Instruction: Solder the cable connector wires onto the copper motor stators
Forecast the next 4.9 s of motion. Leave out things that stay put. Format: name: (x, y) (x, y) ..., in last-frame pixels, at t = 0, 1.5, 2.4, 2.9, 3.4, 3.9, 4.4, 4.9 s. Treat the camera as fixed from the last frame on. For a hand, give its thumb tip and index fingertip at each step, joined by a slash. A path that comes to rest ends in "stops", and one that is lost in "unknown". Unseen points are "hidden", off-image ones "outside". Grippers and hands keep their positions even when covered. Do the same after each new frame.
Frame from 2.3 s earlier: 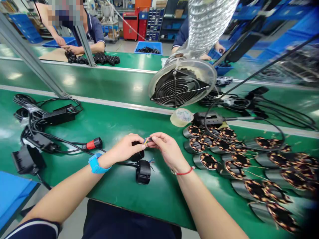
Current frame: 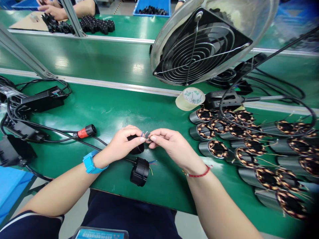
black round connector housing with cable and wires: (136, 145) (136, 153) (134, 148) (132, 143) (135, 134) (136, 132) (137, 131) (133, 117)
left hand: (145, 139)/(144, 142) (150, 150)/(150, 153) (146, 142)/(143, 146) (137, 155)/(141, 134) (141, 141)/(140, 121) (142, 141)/(142, 120) (141, 140)/(143, 120) (152, 162)/(150, 156)
right hand: (150, 136)/(148, 138) (151, 139)/(151, 139) (152, 132)/(151, 129) (145, 135)/(147, 136) (143, 132)/(145, 135) (151, 130)/(152, 130) (145, 133)/(147, 136) (155, 142)/(157, 145)

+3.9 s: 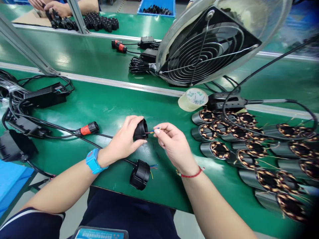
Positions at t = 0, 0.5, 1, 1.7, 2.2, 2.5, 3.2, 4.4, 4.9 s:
black round connector housing with cable and wires: (141, 130) (142, 130) (137, 115) stops
black round connector housing with cable and wires: (140, 175) (140, 175) (140, 175) (134, 150) (136, 144) (140, 140) (139, 143) stops
small black heat-shrink sleeves: hidden hidden (154, 142) (158, 151) (157, 136) (156, 130) (155, 129) (155, 134) (155, 133)
left hand: (144, 140)/(145, 119) (144, 139)/(146, 119) (155, 161)/(153, 155) (140, 147)/(141, 145) (146, 135)/(143, 138) (145, 127)/(143, 132) (148, 132)/(146, 136) (150, 139)/(148, 142) (149, 137)/(148, 141)
right hand: (155, 129)/(155, 129) (148, 132)/(150, 135) (157, 142)/(159, 145) (163, 154)/(158, 154) (160, 137)/(156, 137) (158, 129)/(158, 129) (156, 129)/(156, 129) (157, 129)/(159, 127) (157, 129)/(159, 128)

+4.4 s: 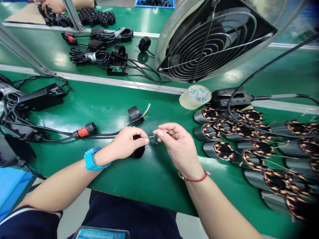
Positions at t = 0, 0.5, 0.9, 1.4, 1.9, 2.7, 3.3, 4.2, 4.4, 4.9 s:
left hand: (150, 140)/(148, 144) (149, 139)/(148, 143) (149, 138)/(147, 142) (148, 138)/(146, 141) (150, 142)/(148, 145) (149, 137)/(149, 141) stops
right hand: (157, 131)/(159, 128) (157, 130)/(159, 129) (157, 131)/(158, 128) (158, 128)/(157, 124) (158, 132)/(160, 119) (151, 132)/(148, 126) (159, 129)/(158, 130) (155, 132)/(155, 133) (156, 131)/(155, 133) (154, 132)/(151, 135)

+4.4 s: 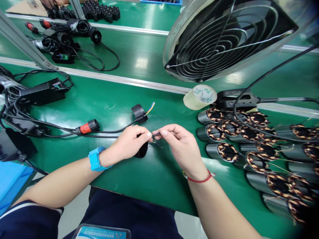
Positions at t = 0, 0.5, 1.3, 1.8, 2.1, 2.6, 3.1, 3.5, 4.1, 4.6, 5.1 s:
black round connector housing with cable and wires: (141, 149) (141, 149) (140, 148) (140, 146) (139, 145) (139, 143) (139, 143) (140, 145) (139, 151) (136, 176) (136, 176)
small black heat-shrink sleeves: (156, 135) (156, 136) (149, 138) (147, 137) hidden hidden hidden hidden hidden hidden hidden
thin silver solder wire: hidden hidden hidden hidden hidden hidden hidden hidden outside outside (68, 73)
left hand: (151, 134)/(151, 142) (152, 134)/(151, 143) (142, 139)/(149, 140) (142, 136)/(150, 137) (143, 134)/(150, 136) (141, 134)/(149, 136) (142, 133)/(148, 135) (142, 135)/(149, 137) (144, 140)/(150, 141) (147, 1)/outside (123, 118)/(115, 124)
right hand: (161, 129)/(160, 132) (158, 131)/(155, 134) (153, 135)/(153, 138) (151, 135)/(151, 139) (149, 140)/(150, 131) (152, 139)/(153, 137) (152, 138)/(154, 134) (149, 139)/(148, 141) (149, 142)/(150, 143) (167, 129)/(162, 128) (160, 134)/(154, 131)

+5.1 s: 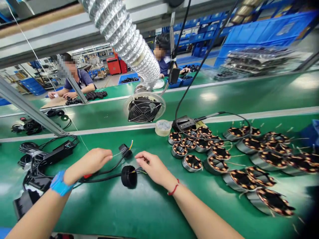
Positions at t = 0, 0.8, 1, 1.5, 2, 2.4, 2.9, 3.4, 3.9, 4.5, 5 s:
black round connector housing with cable and wires: (126, 151) (126, 151) (126, 151) (132, 175) (131, 175) (130, 185) (130, 177) (129, 179) (129, 169) (131, 174) (133, 176)
thin silver solder wire: (80, 136) (101, 131) (94, 137) (102, 138) (112, 133) (119, 125) (110, 133) (106, 135) (108, 131) (107, 132) (105, 137)
corded soldering iron: (200, 119) (200, 119) (207, 118) (243, 104) (208, 164) (168, 165) (150, 158) (157, 160) stops
copper-wound motor stator: (192, 163) (192, 163) (192, 163) (192, 163) (190, 164) (156, 167) (146, 165) stops
left hand: (112, 155)/(108, 162) (127, 149)/(127, 154) (121, 140)/(122, 143) (138, 160)/(138, 169) (137, 170)/(141, 169) (140, 179)/(138, 179) (134, 169)/(134, 176) (134, 167)/(134, 172) (133, 162)/(133, 170) (136, 168)/(138, 170) (135, 164)/(136, 170)
right hand: (137, 160)/(134, 160) (195, 126)/(192, 124) (211, 110)/(211, 111) (235, 100)/(235, 100) (193, 171)/(193, 164) (160, 178)/(155, 168) (140, 166)/(137, 161) (142, 165)/(144, 156) (139, 167)/(142, 157) (140, 167)/(143, 156) (142, 166)/(144, 156)

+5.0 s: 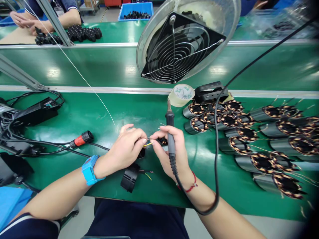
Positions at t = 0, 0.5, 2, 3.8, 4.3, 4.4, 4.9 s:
black round connector housing with cable and wires: (140, 151) (136, 148) (136, 143) stops
thin silver solder wire: (100, 98) (97, 102) (103, 106) (105, 107) (103, 105) (102, 104) (101, 102)
corded soldering iron: (171, 135) (186, 135) (185, 152) hidden (172, 133) stops
copper-wound motor stator: (161, 141) (161, 141) (161, 141) (161, 141) (161, 141) (156, 134) (155, 135)
left hand: (143, 138)/(144, 145) (142, 133)/(141, 139) (143, 129)/(142, 134) stops
right hand: (153, 141)/(160, 130) (166, 136)/(172, 125) (178, 149)/(181, 148) unknown

